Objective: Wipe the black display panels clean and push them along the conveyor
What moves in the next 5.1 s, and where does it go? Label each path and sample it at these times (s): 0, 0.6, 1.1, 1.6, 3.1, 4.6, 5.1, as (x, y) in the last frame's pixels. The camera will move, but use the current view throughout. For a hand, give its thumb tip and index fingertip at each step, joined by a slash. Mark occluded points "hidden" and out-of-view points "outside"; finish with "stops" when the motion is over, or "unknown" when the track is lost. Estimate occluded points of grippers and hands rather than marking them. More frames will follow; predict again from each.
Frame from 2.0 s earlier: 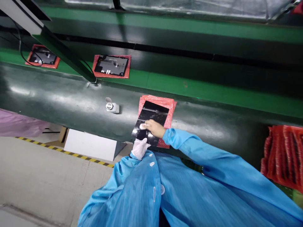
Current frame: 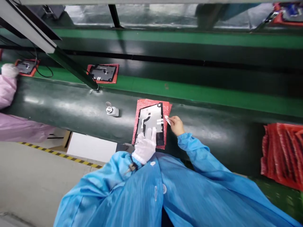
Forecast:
black display panel with silver back: (151, 124) (151, 127) (148, 89) (145, 79) stops
white wiping cloth: (168, 120) (165, 126) (170, 127) (158, 111) (141, 122) (151, 121) (154, 121)
red bubble-wrap sleeve: (152, 124) (152, 123) (152, 86) (147, 80) stops
left hand: (153, 142)/(155, 133) (140, 119)/(139, 124) (149, 81)/(148, 81) (154, 108)/(156, 104) (149, 146)/(150, 136) stops
right hand: (170, 121)/(166, 120) (166, 127)/(162, 127) (172, 127)/(167, 126) (159, 111)/(155, 111) (143, 120)/(141, 122) (155, 123)/(152, 126) (155, 126)/(154, 129)

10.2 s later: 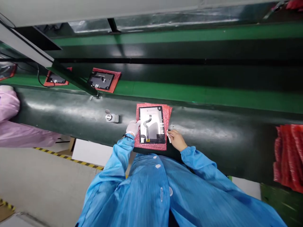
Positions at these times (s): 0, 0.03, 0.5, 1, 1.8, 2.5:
black display panel with silver back: (152, 125) (152, 125) (145, 101) (141, 97) (134, 89) (134, 89)
white wiping cloth: (169, 136) (168, 135) (170, 135) (172, 122) (115, 116) (117, 115)
red bubble-wrap sleeve: (152, 127) (152, 127) (146, 99) (142, 96) (134, 90) (134, 90)
left hand: (140, 121)/(139, 123) (141, 120)/(139, 123) (141, 93)/(137, 95) unknown
right hand: (169, 134)/(165, 134) (168, 134)/(164, 134) (171, 133)/(166, 133) (173, 121)/(168, 121) (116, 117)/(117, 118) (116, 115)/(117, 116)

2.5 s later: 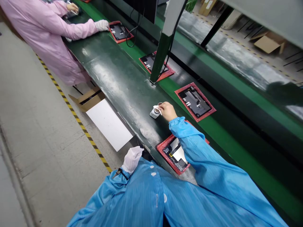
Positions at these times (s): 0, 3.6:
white wiping cloth: (157, 109) (182, 143)
left hand: (140, 152)/(142, 150) (160, 156)/(165, 156)
right hand: (158, 108)/(156, 110) (181, 146)/(176, 147)

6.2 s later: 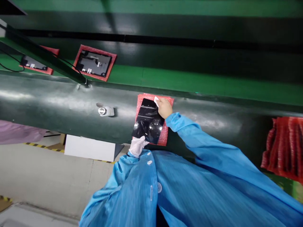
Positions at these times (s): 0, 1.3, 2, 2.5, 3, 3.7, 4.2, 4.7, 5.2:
black display panel with silver back: hidden hidden (153, 120) (151, 122) (141, 84) (140, 68) stops
white wiping cloth: (157, 101) (159, 114) (173, 119) (166, 119) (180, 122) (156, 110) (150, 130) (142, 129) (157, 117)
red bubble-wrap sleeve: (153, 120) (153, 120) (153, 120) (151, 121) (144, 81) (142, 66) stops
right hand: (155, 111)/(151, 107) (163, 119)/(157, 115) (175, 121)/(170, 118) (167, 122)/(163, 122) (183, 121)/(176, 120) (158, 118)/(153, 114) (154, 129)/(148, 126) (146, 128)/(142, 127) (159, 124)/(154, 119)

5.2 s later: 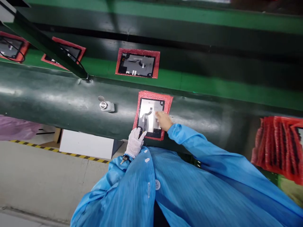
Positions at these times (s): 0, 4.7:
black display panel with silver back: (151, 118) (151, 109)
white wiping cloth: (156, 115) (170, 124)
left hand: (141, 140)/(145, 132) (144, 133)/(143, 128)
right hand: (157, 122)/(153, 117) (172, 126)/(166, 121)

